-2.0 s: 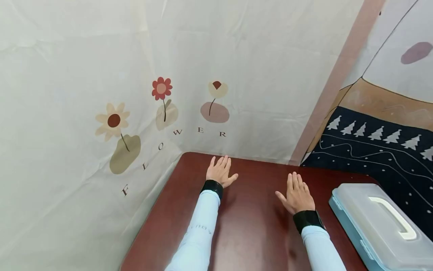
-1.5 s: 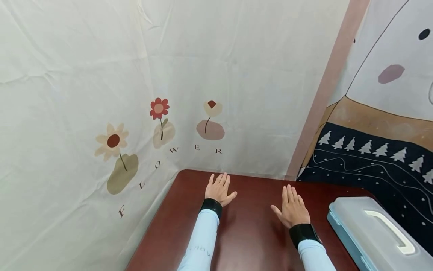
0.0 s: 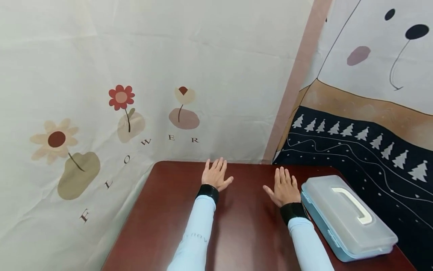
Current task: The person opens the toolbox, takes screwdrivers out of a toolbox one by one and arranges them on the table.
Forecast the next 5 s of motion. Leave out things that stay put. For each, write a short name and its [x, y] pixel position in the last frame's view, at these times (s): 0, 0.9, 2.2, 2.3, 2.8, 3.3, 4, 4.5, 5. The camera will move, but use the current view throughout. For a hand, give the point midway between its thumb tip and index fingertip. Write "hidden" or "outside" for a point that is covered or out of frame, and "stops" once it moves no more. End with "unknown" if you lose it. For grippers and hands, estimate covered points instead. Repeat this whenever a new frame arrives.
blue toolbox with translucent lid: [348, 217] [348, 217] [338, 219] [334, 219] [322, 218] [301, 217] [249, 209] [219, 206] [215, 203]
left hand: [231, 170] [290, 178] [332, 202] [327, 200] [316, 196] [298, 197] [249, 193] [219, 190] [215, 188]
right hand: [273, 179] [339, 186] [370, 230] [363, 230] [344, 231] [320, 226] [268, 220] [238, 216] [237, 211]

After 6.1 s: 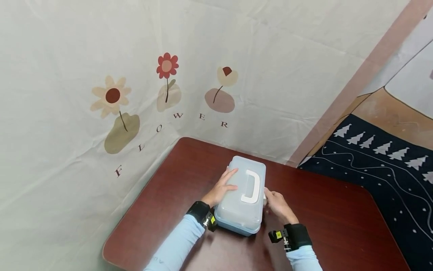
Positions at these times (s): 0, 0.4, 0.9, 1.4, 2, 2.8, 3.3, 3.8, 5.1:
blue toolbox with translucent lid: [242, 195] [242, 196] [242, 195] [242, 196] [243, 195] [241, 195] [240, 195] [237, 197] [229, 195]
right hand: [265, 196] [269, 197] [276, 203] [265, 198] [260, 198] [258, 188] [249, 177] [238, 167] [256, 191]

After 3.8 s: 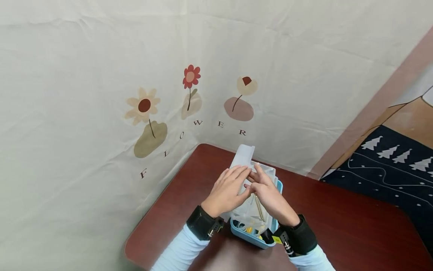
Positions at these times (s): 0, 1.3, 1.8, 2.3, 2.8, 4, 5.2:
blue toolbox with translucent lid: [253, 205] [245, 203] [242, 202] stops
left hand: [253, 181] [212, 177] [207, 181] [205, 183] [223, 176] [244, 189] [244, 189]
right hand: [255, 174] [273, 201] [272, 202] [272, 203] [274, 206] [261, 205] [267, 208]

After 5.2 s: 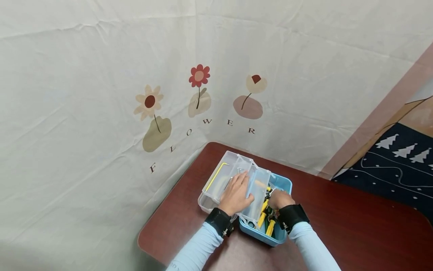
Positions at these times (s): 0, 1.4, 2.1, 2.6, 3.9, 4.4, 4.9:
yellow-handled screwdriver: hidden [284, 197] [293, 193] [316, 199] hidden hidden [387, 241]
right hand: [275, 206] [283, 203] [295, 202] [319, 209] unknown

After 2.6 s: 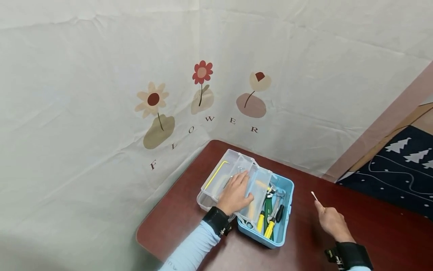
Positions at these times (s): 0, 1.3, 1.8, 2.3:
yellow-handled screwdriver: [319, 202] hidden hidden [392, 249]

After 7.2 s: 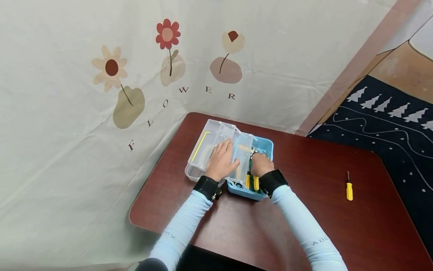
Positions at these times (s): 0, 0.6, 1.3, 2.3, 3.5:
yellow-handled screwdriver: [256, 181] [261, 153] [280, 149] [333, 165] [383, 202]
right hand: [255, 166] [261, 157] [282, 157] [336, 173] [392, 210]

